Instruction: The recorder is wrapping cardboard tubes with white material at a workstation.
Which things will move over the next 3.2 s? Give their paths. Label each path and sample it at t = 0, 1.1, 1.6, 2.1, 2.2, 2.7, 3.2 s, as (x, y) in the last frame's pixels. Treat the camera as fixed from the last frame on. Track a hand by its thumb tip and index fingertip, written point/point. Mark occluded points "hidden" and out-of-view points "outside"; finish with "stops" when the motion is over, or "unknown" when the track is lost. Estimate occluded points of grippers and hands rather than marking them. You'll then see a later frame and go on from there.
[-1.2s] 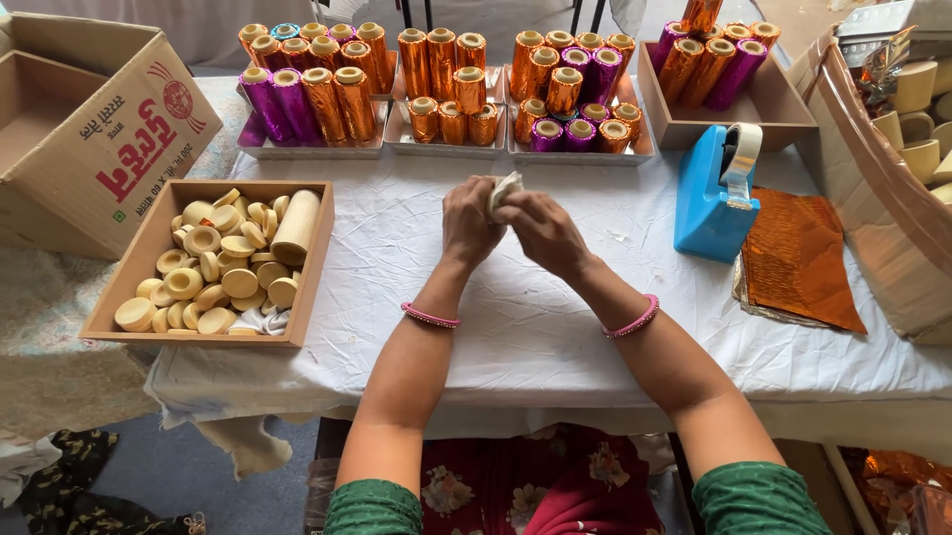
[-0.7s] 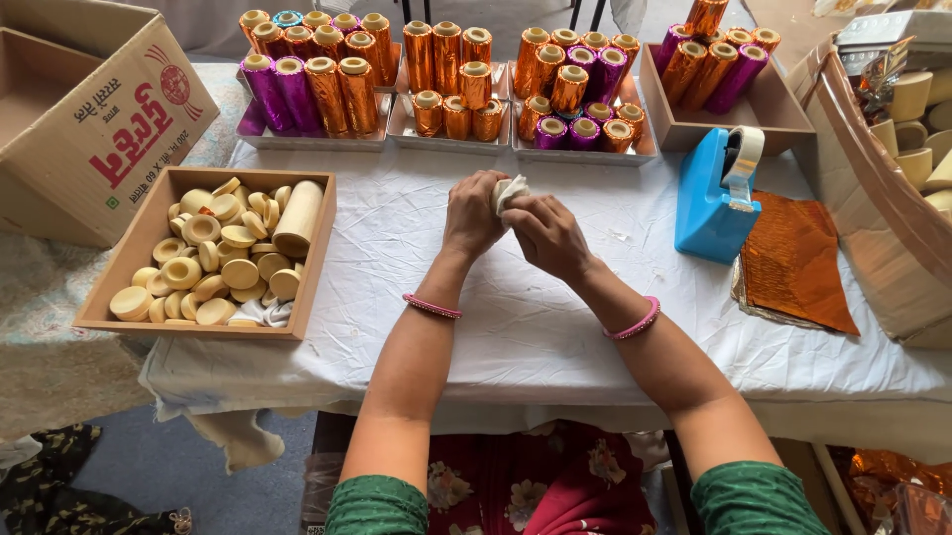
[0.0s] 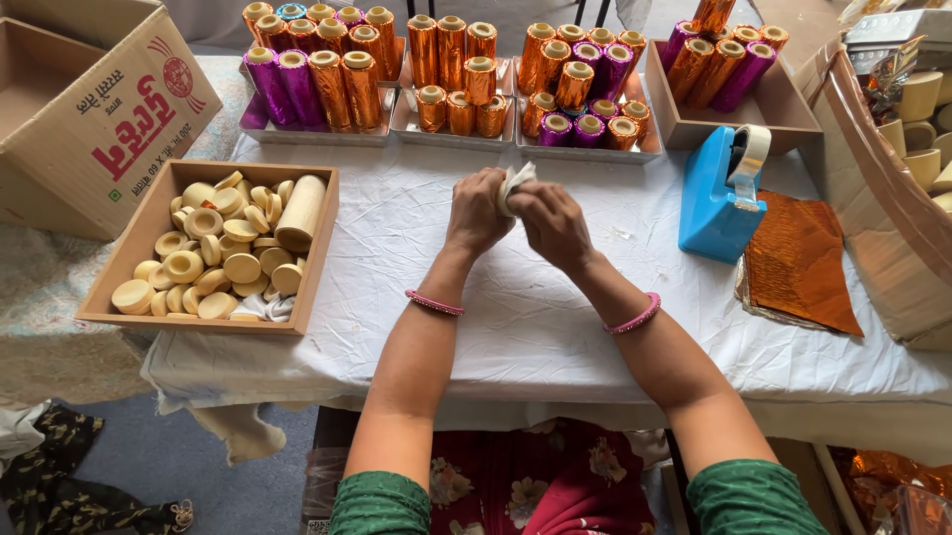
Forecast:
white cloth: (518, 181) (509, 189) (521, 186) (517, 178) (516, 186) (524, 168) (543, 184)
left hand: (517, 199)/(509, 181) (517, 198)/(508, 181) (518, 203)/(510, 179) (514, 199)/(505, 175) (521, 203)/(507, 175) (516, 206)/(507, 182) (525, 217)/(517, 166)
right hand: (512, 211)/(511, 208) (510, 220)/(508, 218) (517, 209)/(519, 208) (519, 204)/(516, 204) (519, 211)/(514, 209) (521, 198)/(522, 196) (546, 187)/(542, 177)

